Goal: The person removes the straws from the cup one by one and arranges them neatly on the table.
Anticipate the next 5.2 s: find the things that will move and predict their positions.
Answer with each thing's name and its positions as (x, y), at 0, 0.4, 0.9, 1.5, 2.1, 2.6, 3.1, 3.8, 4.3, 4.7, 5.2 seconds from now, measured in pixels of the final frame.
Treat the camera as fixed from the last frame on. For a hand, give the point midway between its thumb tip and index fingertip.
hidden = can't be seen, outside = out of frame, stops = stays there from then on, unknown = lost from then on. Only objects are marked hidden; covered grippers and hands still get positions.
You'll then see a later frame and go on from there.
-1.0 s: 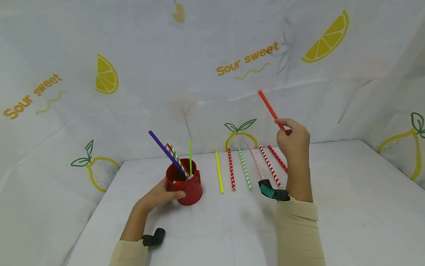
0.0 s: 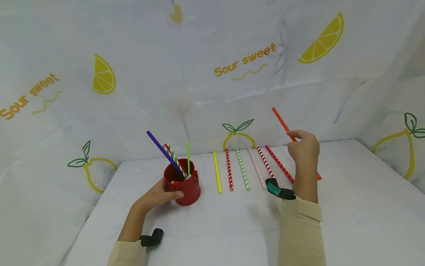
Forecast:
orange straw: (297, 143) (300, 154) (298, 166) (299, 169) (299, 172) stops
purple straw: (167, 154) (167, 154) (167, 154) (167, 154) (167, 154) (167, 154) (167, 154) (167, 154) (167, 154) (160, 160) (156, 167)
right hand: (296, 138) (297, 147) (293, 161) (287, 168) (287, 167) (286, 155) (259, 143) (197, 154) (176, 170) (172, 175) (174, 177)

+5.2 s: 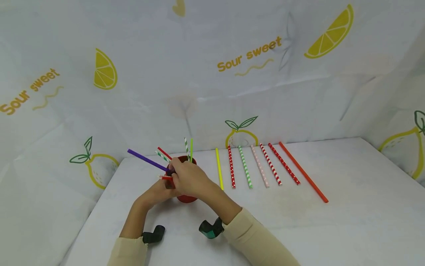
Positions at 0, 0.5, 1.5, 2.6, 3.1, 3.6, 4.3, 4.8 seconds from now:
purple straw: (157, 165) (161, 170) (169, 155) (172, 137) (188, 125) (202, 131) (237, 155) (265, 163)
right hand: (176, 175) (176, 177) (177, 167) (180, 150) (190, 138) (206, 142) (242, 159) (268, 163)

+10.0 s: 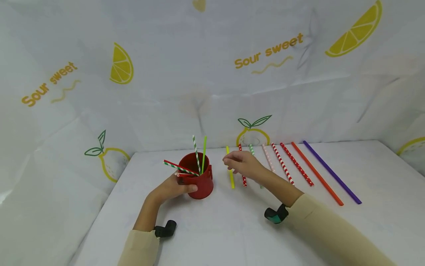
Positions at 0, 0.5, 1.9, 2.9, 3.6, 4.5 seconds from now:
lime green straw: (204, 155) (204, 155) (203, 156) (203, 156) (214, 149) (221, 189)
right hand: (228, 163) (212, 155) (207, 157) (207, 163) (218, 150) (228, 180)

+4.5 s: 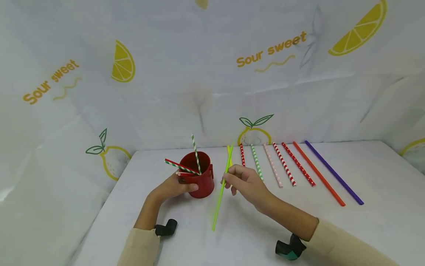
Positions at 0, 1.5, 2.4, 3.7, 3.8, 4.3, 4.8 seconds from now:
lime green straw: (222, 188) (241, 226) stops
right hand: (229, 179) (239, 219) (239, 218) (200, 171) (197, 170) (194, 175) (194, 175)

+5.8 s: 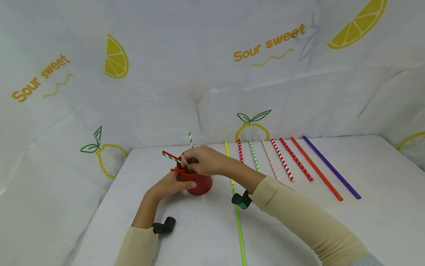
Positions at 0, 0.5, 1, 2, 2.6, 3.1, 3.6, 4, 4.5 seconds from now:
white straw with red dots: (185, 163) (187, 156) (191, 149) (206, 128) (211, 142) (216, 163) (222, 178) (231, 196) (241, 211)
right hand: (192, 169) (191, 162) (194, 154) (208, 129) (213, 130) (218, 145) (223, 158) (231, 187) (241, 201)

